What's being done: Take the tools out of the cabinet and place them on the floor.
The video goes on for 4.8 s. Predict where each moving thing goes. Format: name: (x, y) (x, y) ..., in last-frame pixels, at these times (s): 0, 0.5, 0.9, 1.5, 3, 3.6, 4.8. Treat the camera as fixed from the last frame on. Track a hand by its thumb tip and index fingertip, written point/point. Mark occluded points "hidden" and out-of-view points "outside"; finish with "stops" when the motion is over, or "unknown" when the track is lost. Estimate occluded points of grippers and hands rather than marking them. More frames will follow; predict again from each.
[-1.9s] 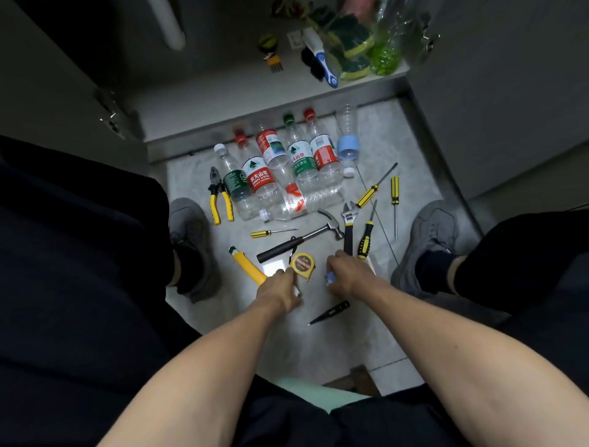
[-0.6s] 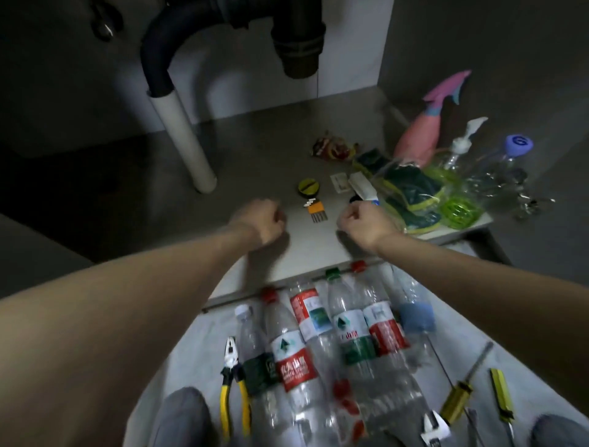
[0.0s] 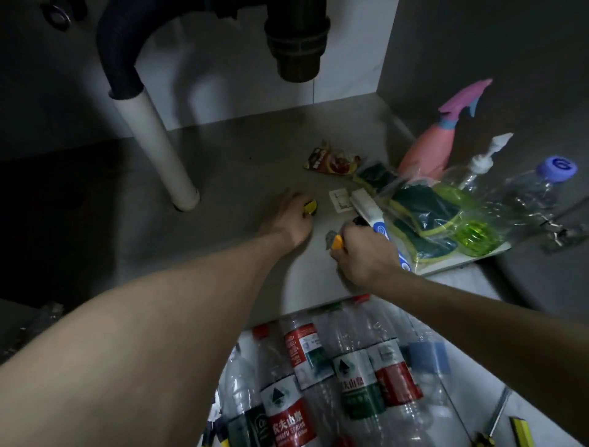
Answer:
black tape roll with yellow label: (309, 207) (320, 244) (366, 428) hidden hidden hidden hidden
hex key set in orange holder: (336, 242) (407, 310) outside outside hidden hidden hidden
blue and white brush: (378, 226) (378, 226) (378, 226) (378, 226) (378, 226) (376, 225) (501, 351)
small black fitting: (369, 238) (369, 238) (369, 238) (369, 238) (369, 238) (360, 257) (475, 436)
left hand: (306, 212)/(308, 194) (323, 248)/(313, 227) (381, 444)/(348, 398) outside (331, 272)/(325, 272) (362, 258)/(365, 243) outside
right hand: (336, 248)/(348, 242) (397, 311)/(413, 316) outside outside (421, 264)/(403, 255) (393, 252)/(400, 242) (518, 385)/(512, 385)

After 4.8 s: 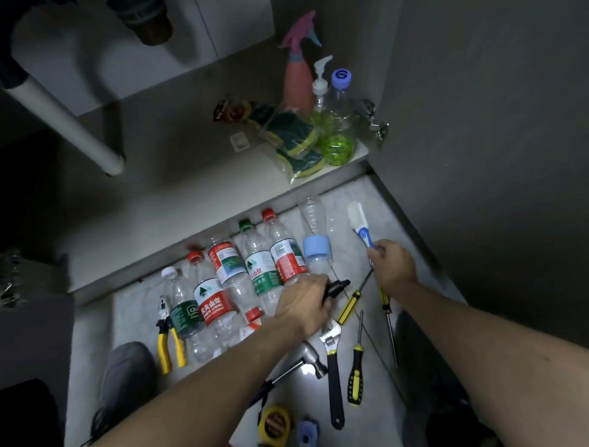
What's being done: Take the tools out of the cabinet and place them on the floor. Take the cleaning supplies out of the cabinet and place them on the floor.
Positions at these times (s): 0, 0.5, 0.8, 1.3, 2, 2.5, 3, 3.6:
blue and white brush: (364, 232) (348, 229) stops
bagged green and yellow sponge: (293, 132) (293, 132) (293, 132) (262, 128) (242, 172) (217, 262) (220, 306) (220, 306)
green and yellow sponge in zip bag: (303, 162) (303, 162) (303, 162) (296, 159) (288, 155) (268, 229) (283, 266) (283, 266)
red and yellow packet: (233, 111) (233, 111) (233, 111) (233, 111) (233, 111) (233, 111) (233, 111) (220, 109)
left hand: (327, 295)/(327, 289) (319, 272)/(317, 266) (262, 212)/(256, 209) (221, 165)/(218, 158) (258, 179)/(245, 181) (216, 273)/(204, 261) (207, 199)/(205, 203) (247, 109)/(247, 112)
right hand: (371, 251)/(371, 254) (357, 203)/(348, 203) (310, 154)/(299, 144) (272, 142)/(270, 131) (291, 176)/(293, 158) (270, 244)/(267, 224) (263, 167)/(263, 157) (265, 146)/(270, 122)

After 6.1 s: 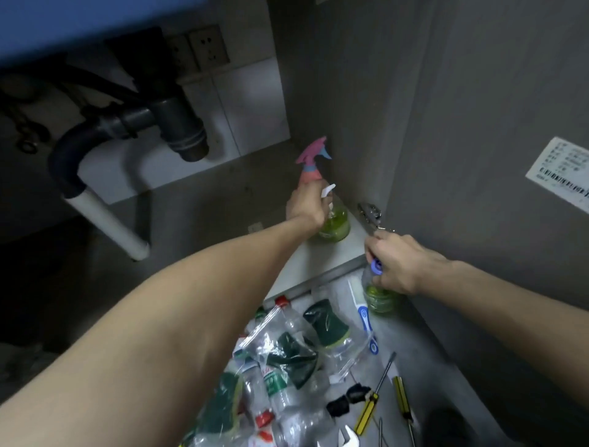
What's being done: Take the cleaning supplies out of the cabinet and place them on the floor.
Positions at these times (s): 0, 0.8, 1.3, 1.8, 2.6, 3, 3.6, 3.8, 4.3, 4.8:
purple-capped bottle of green liquid: (381, 288) outside outside outside outside stops
green soap pump bottle: (332, 219) outside outside outside outside stops
pink spray bottle: (311, 170) (311, 170) (311, 170) (311, 170) (311, 170) (311, 170) (309, 207) (273, 277) outside outside
left hand: (327, 198)/(327, 198) outside outside outside outside (247, 283)/(253, 278) (247, 239)/(251, 228) (248, 276)/(242, 252) outside outside
right hand: (375, 277)/(375, 265) outside outside outside outside (326, 233)/(325, 219) (295, 184)/(304, 176) (275, 248)/(278, 237) (239, 416)/(255, 406) outside

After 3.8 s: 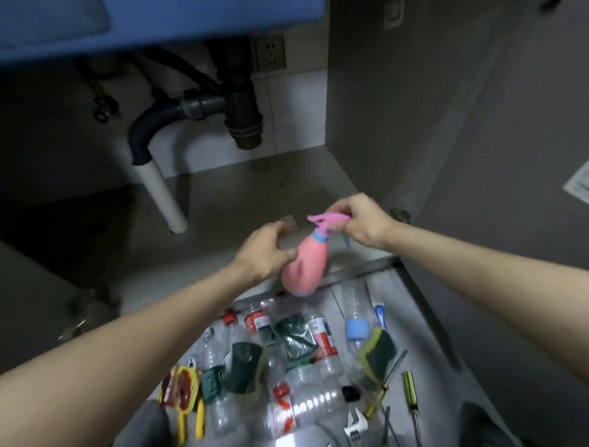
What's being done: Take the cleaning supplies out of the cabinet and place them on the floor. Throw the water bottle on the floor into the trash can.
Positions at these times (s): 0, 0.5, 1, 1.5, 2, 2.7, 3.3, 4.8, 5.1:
pink spray bottle: (306, 262) (253, 424) outside outside outside outside stops
white-capped water bottle with dark green label: (214, 382) (214, 382) (214, 382) (214, 382) (214, 382) (214, 382) (213, 357) (205, 371) (207, 371)
white-capped water bottle with red and white label: (302, 408) (302, 408) (302, 408) (302, 408) (302, 408) (302, 408) (285, 415) (374, 397) hidden
left hand: (294, 253)/(289, 232) outside/(253, 389) outside outside outside (241, 446)/outside (222, 363)/(202, 348) (225, 335)/(212, 315) (253, 301)/(259, 276)
right hand: (323, 231)/(325, 223) (299, 354)/(307, 353) outside outside outside (312, 424)/(310, 403) (297, 421)/(290, 387) (358, 314)/(362, 354) unknown

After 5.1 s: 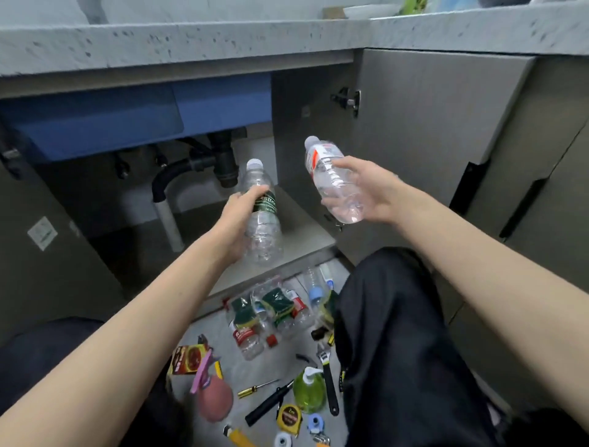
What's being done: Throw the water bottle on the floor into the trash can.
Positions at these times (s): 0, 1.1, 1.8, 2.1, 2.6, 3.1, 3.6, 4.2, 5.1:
white-capped water bottle with dark green label: (261, 210) outside hidden hidden hidden hidden hidden hidden hidden
white-capped water bottle with red and white label: (333, 181) outside outside stops
red-capped water bottle with red label: (245, 334) (245, 334) (245, 334) (245, 334) (245, 334) (245, 328) (238, 331) (248, 347) (258, 351)
red-capped water bottle with red picture label: (263, 321) (263, 321) (263, 321) (263, 321) (263, 321) (261, 314) (260, 314) (278, 327) (281, 330)
left hand: (271, 189)/(267, 201) outside/(577, 429) (393, 227)/(376, 235) (253, 245)/(243, 251) (233, 322)/(225, 327) (259, 329)/(241, 339) (245, 331)/(228, 340) (251, 319)/(237, 324) (254, 349)/(240, 339)
right hand: (328, 166)/(322, 178) outside (460, 274)/(450, 268) (295, 220)/(291, 225) (257, 315)/(264, 317) (266, 340)/(274, 341) (262, 342)/(271, 348) (277, 308)/(281, 303) (272, 326)/(280, 315)

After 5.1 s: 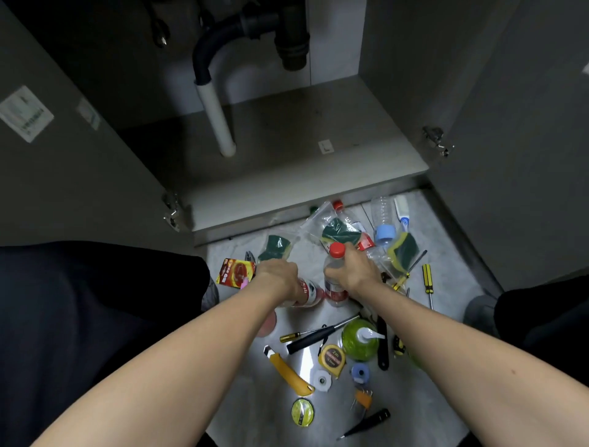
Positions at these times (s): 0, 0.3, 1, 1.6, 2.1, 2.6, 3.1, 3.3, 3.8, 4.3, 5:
green and yellow sponge in zip bag: (340, 231) (340, 231) (340, 231) (340, 231) (340, 231) (340, 231) (340, 231) (340, 231) (297, 251) (298, 265) (298, 265)
red-capped water bottle with red label: (307, 293) (301, 253) outside outside outside outside hidden hidden hidden hidden hidden
red-capped water bottle with red picture label: (337, 276) (349, 210) hidden outside outside hidden hidden hidden hidden hidden hidden
green-capped water bottle: (334, 249) (334, 249) (334, 249) (334, 249) (334, 249) (334, 249) (334, 249) (334, 249) (334, 249) (325, 242) (318, 209)
red-capped water bottle with red label: (356, 233) (356, 233) (356, 233) (356, 233) (356, 233) (356, 233) (356, 233) (356, 233) (349, 233) (341, 245) (384, 181)
left hand: (303, 294)/(288, 277) (314, 253)/(289, 260) outside outside outside (418, 148)/(401, 168) (312, 246)/(306, 253) (328, 253)/(327, 259) (322, 262)/(316, 261) (332, 260)/(316, 260) (315, 199)/(286, 197)
right hand: (328, 270)/(340, 258) (335, 194)/(358, 181) unknown

